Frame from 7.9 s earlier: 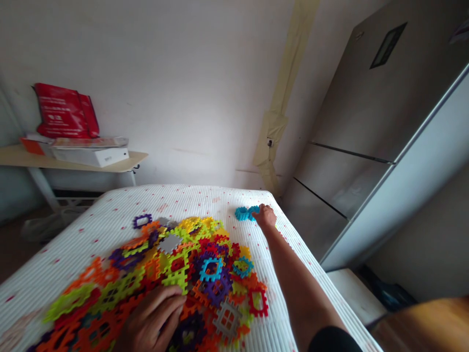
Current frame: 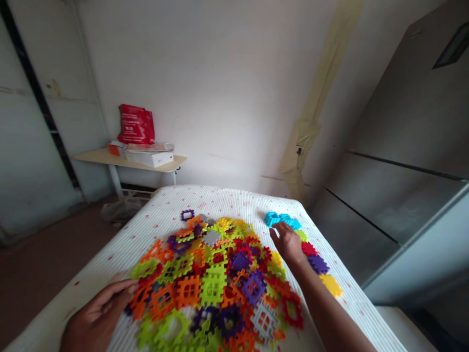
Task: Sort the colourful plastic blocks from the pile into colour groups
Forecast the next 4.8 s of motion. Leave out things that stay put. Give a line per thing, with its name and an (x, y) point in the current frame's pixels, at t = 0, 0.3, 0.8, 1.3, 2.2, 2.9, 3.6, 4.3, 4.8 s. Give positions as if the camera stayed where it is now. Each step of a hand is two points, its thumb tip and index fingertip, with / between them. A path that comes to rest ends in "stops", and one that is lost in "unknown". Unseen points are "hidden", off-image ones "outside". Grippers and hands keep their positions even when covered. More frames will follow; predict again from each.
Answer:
cyan window-grid block: hidden hidden hidden hidden (148, 305) (150, 304) (155, 298) (160, 293) (199, 267)
left hand: (132, 285)/(134, 284) (126, 287)/(128, 282) (129, 294)/(139, 288) (137, 313)/(157, 290) (145, 315)/(158, 296) (147, 312)/(162, 288) (153, 299)/(166, 284) (150, 288)/(156, 285) (189, 281)/(186, 282)
right hand: (271, 229)/(270, 229) (286, 267)/(284, 269) (289, 268)/(288, 271) (287, 269)/(287, 271) (287, 268)/(286, 269) (288, 267)/(285, 270) (287, 269)/(285, 270) (287, 269)/(285, 270) (288, 263)/(285, 263)

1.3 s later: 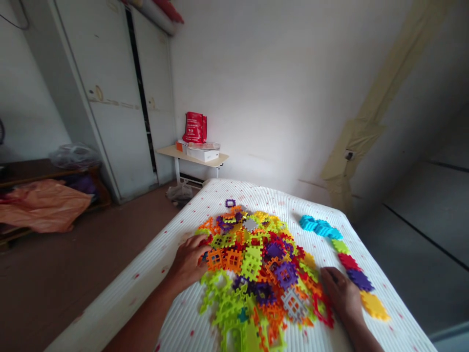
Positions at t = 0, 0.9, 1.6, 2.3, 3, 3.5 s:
cyan window-grid block: hidden (206, 259) (207, 259) (211, 255) (216, 251) (245, 240)
left hand: (199, 262)/(212, 251) (204, 265)/(212, 255) (205, 263)/(214, 251) (209, 255)/(217, 249) (212, 245)/(213, 246) (239, 247)/(235, 248)
right hand: (322, 271)/(321, 274) (322, 270)/(320, 273) (323, 269)/(319, 273) (322, 271)/(319, 273) (322, 271)/(319, 273) (324, 263)/(320, 263)

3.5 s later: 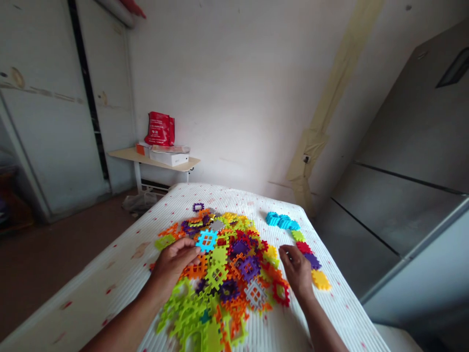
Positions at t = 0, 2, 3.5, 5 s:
cyan window-grid block: (207, 241) (228, 258) (285, 217) hidden
left hand: (200, 247)/(197, 250) (220, 253)/(219, 263) unknown
right hand: (280, 251)/(279, 253) (227, 275)/(230, 257) (285, 217)/(289, 213) (221, 309)/(224, 291)

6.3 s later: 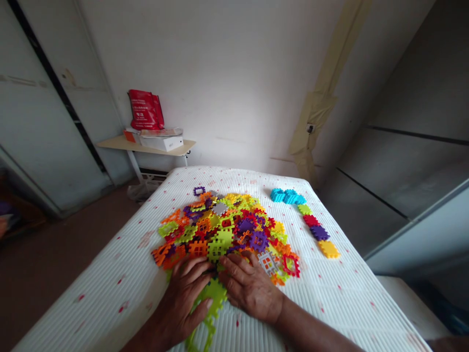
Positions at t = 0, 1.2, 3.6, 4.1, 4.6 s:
solid cyan square block: hidden (221, 239) (302, 197) (301, 198) hidden
left hand: (210, 301)/(218, 274) (215, 241)/(215, 243) unknown
right hand: (225, 295)/(219, 277) (246, 246)/(244, 233) (301, 199)/(305, 197) (299, 202)/(303, 197) (290, 203)/(290, 200)

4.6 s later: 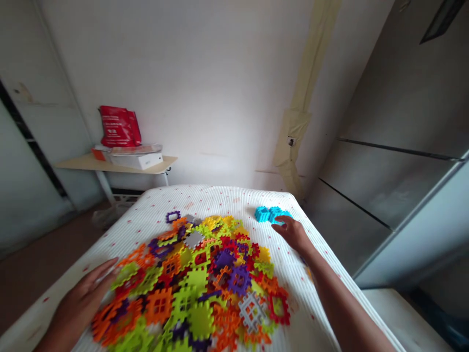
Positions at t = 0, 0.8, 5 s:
pile of colourful plastic blocks: (194, 284) (193, 295) (174, 292)
left hand: (119, 263)/(119, 260) (147, 265)/(152, 254) unknown
right hand: (275, 225)/(275, 220) (243, 242)/(244, 247) (236, 260)/(237, 245)

